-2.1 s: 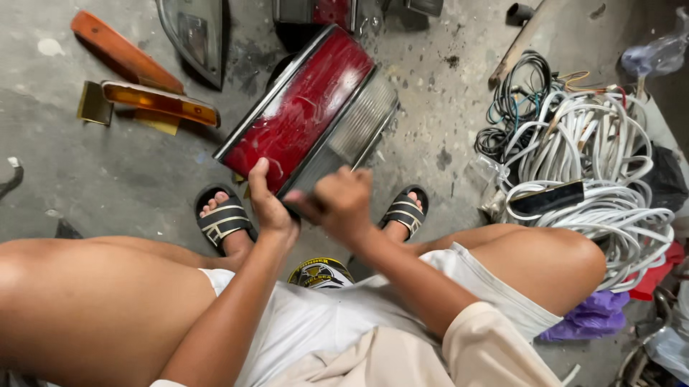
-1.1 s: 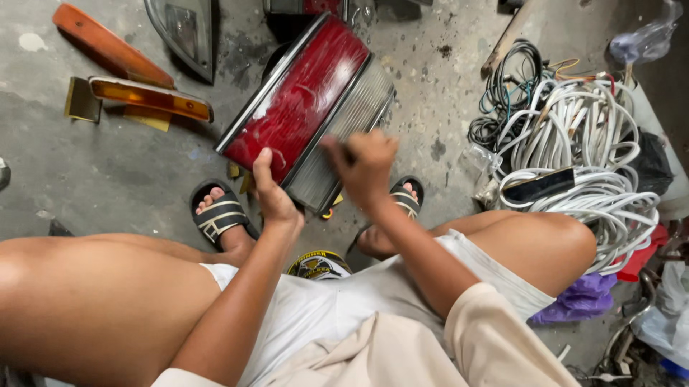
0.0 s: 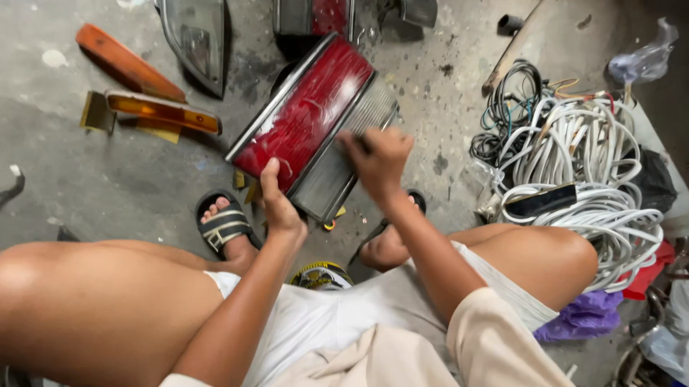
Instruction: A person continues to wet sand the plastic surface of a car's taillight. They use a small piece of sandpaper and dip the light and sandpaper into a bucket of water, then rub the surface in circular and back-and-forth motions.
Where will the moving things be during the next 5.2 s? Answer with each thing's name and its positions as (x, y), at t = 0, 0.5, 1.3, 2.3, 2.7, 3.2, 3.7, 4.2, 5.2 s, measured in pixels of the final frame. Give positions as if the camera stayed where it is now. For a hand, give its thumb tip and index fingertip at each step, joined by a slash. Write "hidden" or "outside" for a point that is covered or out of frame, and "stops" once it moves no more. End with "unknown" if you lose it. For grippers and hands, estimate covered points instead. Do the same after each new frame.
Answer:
red and clear car taillight: (317, 126) (314, 125) (317, 118) (322, 122) (323, 120) (238, 51) (184, 7) (233, 13) (297, 3)
small dark piece of sandpaper: (363, 143) (330, 183) (309, 211) (378, 137) (447, 131) (379, 127) (319, 115) (322, 141) (325, 53)
left hand: (274, 148)/(271, 147) (270, 155)/(277, 155) (272, 152)/(275, 149) (276, 155)/(276, 153) (280, 156)/(283, 152) (191, 140)/(171, 106) (179, 138)/(165, 104) (222, 132)/(208, 119) (281, 84)/(252, 57)
right hand: (341, 136)/(362, 152) (324, 173)/(344, 185) (290, 206)/(321, 211) (366, 125)/(384, 144) (453, 108)/(431, 133) (362, 113)/(369, 117) (301, 107)/(306, 111) (318, 129)/(315, 132) (346, 32)/(322, 27)

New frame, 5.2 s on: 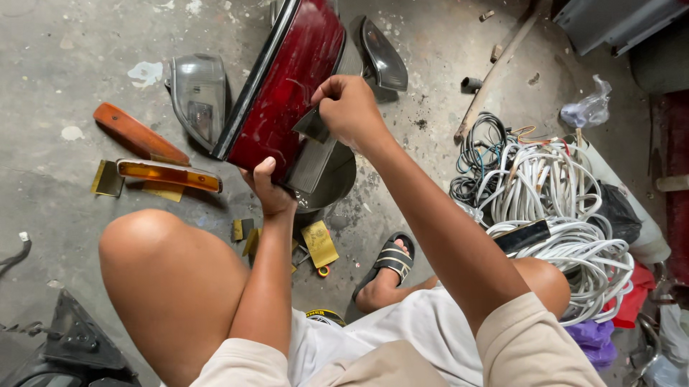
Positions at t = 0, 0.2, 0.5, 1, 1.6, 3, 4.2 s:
red and clear car taillight: (289, 91) (292, 92) (291, 95) (296, 136) (303, 158) (301, 150) (306, 150)
small dark piece of sandpaper: (312, 125) (310, 130) (337, 116) (352, 156) (352, 151) hidden hidden
left hand: (276, 152)/(252, 132) (275, 154)/(253, 133) (268, 164)/(255, 144) (269, 192)/(265, 174) (277, 191)/(275, 182) (273, 192)/(267, 184) (273, 191)/(278, 184)
right hand: (329, 109)/(309, 106) (328, 114)/(305, 114) (354, 100)/(343, 94) (344, 150)/(336, 136) (336, 146)/(345, 142) (312, 174)/(323, 190) (301, 180)/(313, 190)

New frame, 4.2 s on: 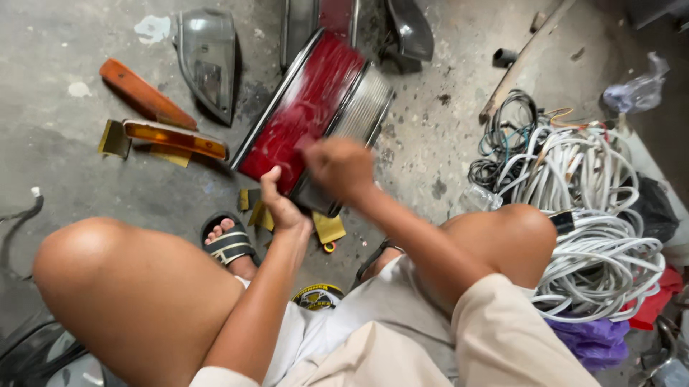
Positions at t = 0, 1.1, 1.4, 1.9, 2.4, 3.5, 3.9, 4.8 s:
red and clear car taillight: (317, 118) (331, 99) (327, 100) (329, 102) (334, 113) (332, 110) (332, 111) (325, 112)
small dark piece of sandpaper: hidden hidden hidden hidden (378, 174) (351, 171) (345, 175) (350, 158)
left hand: (279, 162)/(286, 154) (302, 135)/(306, 113) (300, 135)/(302, 110) (301, 130)/(302, 103) (304, 133)/(299, 105) (308, 131)/(301, 101) (307, 130)/(300, 101) (339, 148)/(340, 147)
right hand: (310, 152)/(322, 163) (305, 163)/(322, 175) (311, 161)/(322, 174) (284, 191)/(306, 201) (357, 147)/(370, 161) (349, 172)/(348, 153) (344, 172)/(345, 153) (356, 161)/(361, 134)

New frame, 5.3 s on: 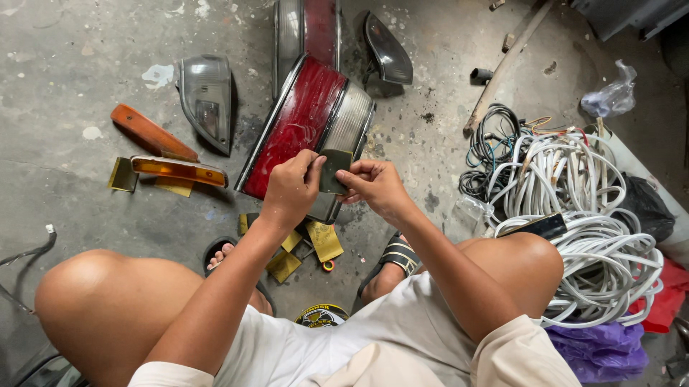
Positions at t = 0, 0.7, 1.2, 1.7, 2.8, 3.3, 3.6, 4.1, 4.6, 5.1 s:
small dark piece of sandpaper: (335, 171) (340, 173) (327, 200) hidden hidden hidden (327, 202) hidden hidden hidden
left hand: (320, 159)/(319, 168) (337, 167)/(333, 166) (311, 153)/(288, 118) (313, 155)/(290, 118) (313, 153)/(289, 117) (315, 152)/(291, 117) (314, 152)/(290, 118) (312, 153)/(290, 114) (316, 153)/(290, 119) (311, 150)/(290, 118)
right hand: (338, 175)/(341, 177) (351, 180)/(337, 158) (330, 235)/(318, 208) (331, 199)/(327, 166) (331, 216)/(323, 183) (324, 229)/(317, 196) (322, 239)/(315, 206) (343, 185)/(333, 151) (339, 170)/(336, 138) (323, 201)/(314, 173)

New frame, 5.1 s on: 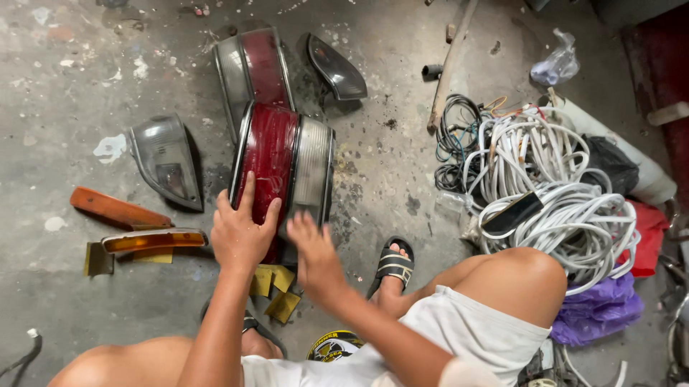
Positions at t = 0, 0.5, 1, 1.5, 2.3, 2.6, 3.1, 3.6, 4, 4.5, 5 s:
small dark piece of sandpaper: hidden hidden hidden (296, 133) hidden hidden (301, 164) (314, 229) hidden hidden hidden
left hand: (278, 202)/(249, 175) (277, 201)/(249, 174) (278, 203)/(249, 175) (278, 201)/(250, 173) (281, 198)/(250, 171) (286, 198)/(255, 170) (285, 195)/(250, 166) (291, 208)/(269, 178) (291, 208)/(277, 179) (294, 204)/(279, 176) (291, 201)/(277, 173)
right hand: (302, 247)/(286, 223) (302, 246)/(286, 224) (296, 198)/(291, 173) (302, 145)/(294, 129) (309, 154)/(300, 135) (314, 213)/(308, 190) (308, 181)/(297, 163) (317, 252)/(309, 228) (320, 250)/(316, 220) (324, 227)/(323, 200) (315, 186)/(314, 160)

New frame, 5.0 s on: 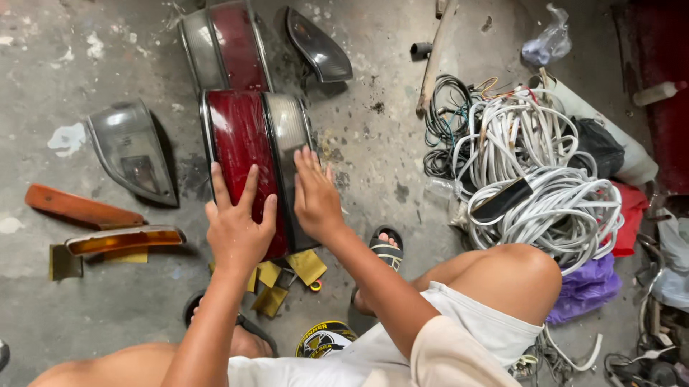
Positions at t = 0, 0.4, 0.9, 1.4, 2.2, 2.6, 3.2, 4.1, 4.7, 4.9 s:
right hand: (297, 180)/(295, 152) (300, 182)/(294, 155) (302, 199)/(295, 171) (308, 215)/(300, 185) (300, 168)/(294, 142) (317, 253)/(308, 226) (304, 196)/(299, 169) (308, 241)/(301, 214) (300, 172)/(295, 145) (310, 225)/(303, 195)

